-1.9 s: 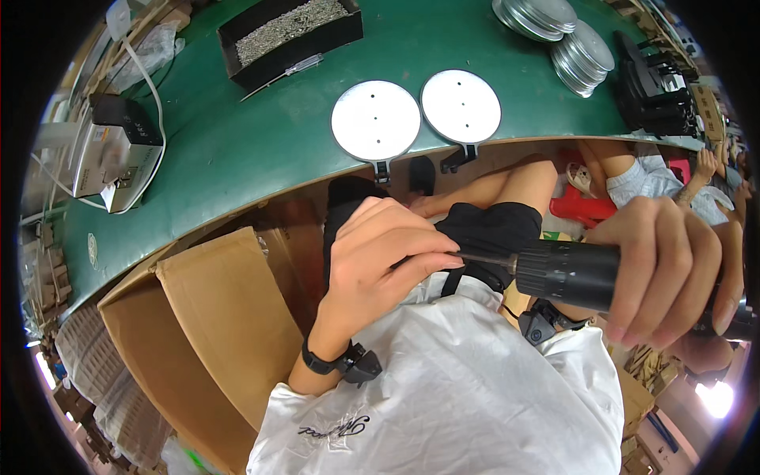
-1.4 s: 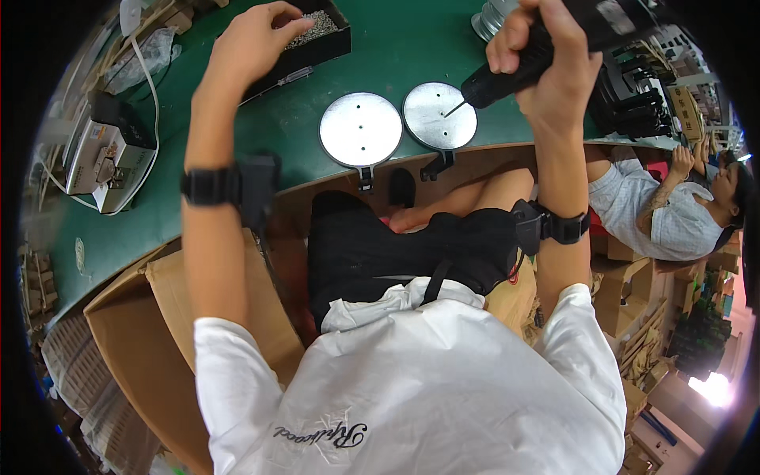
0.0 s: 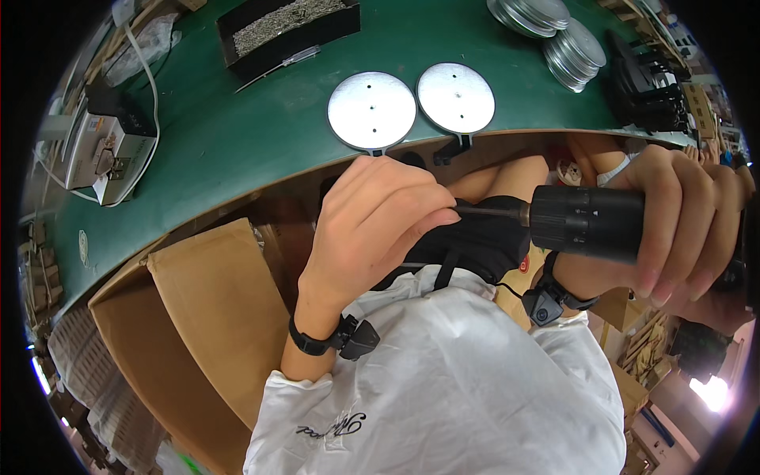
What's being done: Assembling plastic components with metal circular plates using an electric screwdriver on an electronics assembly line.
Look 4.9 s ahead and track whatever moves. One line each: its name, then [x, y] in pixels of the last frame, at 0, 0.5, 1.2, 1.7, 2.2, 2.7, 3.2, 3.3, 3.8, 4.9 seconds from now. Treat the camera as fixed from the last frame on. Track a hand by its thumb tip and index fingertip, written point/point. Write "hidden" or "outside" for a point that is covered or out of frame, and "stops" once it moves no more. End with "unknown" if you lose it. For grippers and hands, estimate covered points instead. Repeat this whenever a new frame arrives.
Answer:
black electric screwdriver: [617, 226] [608, 224] [436, 21] [632, 152] [518, 156] [542, 151] [566, 148] stops
black plastic base with fitted metal plate: [372, 110] [372, 110] [372, 110] [389, 104] [484, 102] [508, 142] [685, 156] [683, 133] hidden hidden
black plastic base with fitted metal plate: [456, 99] [456, 99] [456, 99] [456, 99] [565, 109] [643, 133] [689, 156] [684, 134] hidden hidden
left hand: [449, 218]/[440, 199] [435, 231]/[430, 215] [400, 167]/[345, 66] [401, 164]/[359, 71] [487, 153]/[468, 67] [501, 190]/[532, 112] [501, 207]/[518, 141] [428, 177]/[425, 120] [197, 274]/[161, 255] [313, 399]/[295, 396]
right hand: [714, 326]/[716, 299] [716, 316]/[710, 287] outside [694, 158]/[666, 114] [512, 139]/[527, 140] [532, 187]/[564, 164] [676, 162]/[689, 166] [673, 135]/[683, 135] [638, 136]/[644, 139] [596, 140]/[595, 139]

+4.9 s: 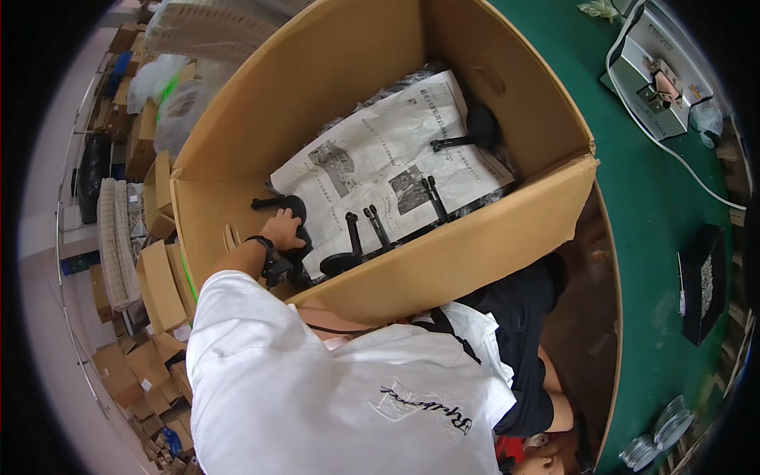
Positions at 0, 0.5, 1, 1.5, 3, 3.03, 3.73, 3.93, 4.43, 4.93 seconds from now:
round black plastic base with arm: [291, 210] [277, 187] [306, 71] outside [655, 369] stops
round black plastic base with arm: hidden [285, 196] [334, 54] [552, 442] [632, 392] [632, 392] [632, 392] [632, 392] [632, 392] hidden
round silver metal plate: hidden hidden hidden hidden hidden hidden [680, 437] [680, 437] [680, 437] [654, 374]
left hand: [303, 247]/[299, 222] [289, 183]/[284, 178] [310, 82]/[307, 70] [570, 448]/[581, 430] [599, 399]/[644, 371] [598, 399]/[643, 372] [600, 401]/[643, 375] [598, 398]/[640, 375] [596, 399]/[644, 375] [599, 371]/[670, 334]
right hand: [578, 464]/[578, 463] outside [590, 466]/[599, 459] [596, 409]/[592, 381] [629, 421]/[646, 422] [622, 414]/[641, 414] [594, 381]/[630, 391] [596, 380]/[630, 390] [665, 427]/[678, 440] [631, 392]/[646, 381]

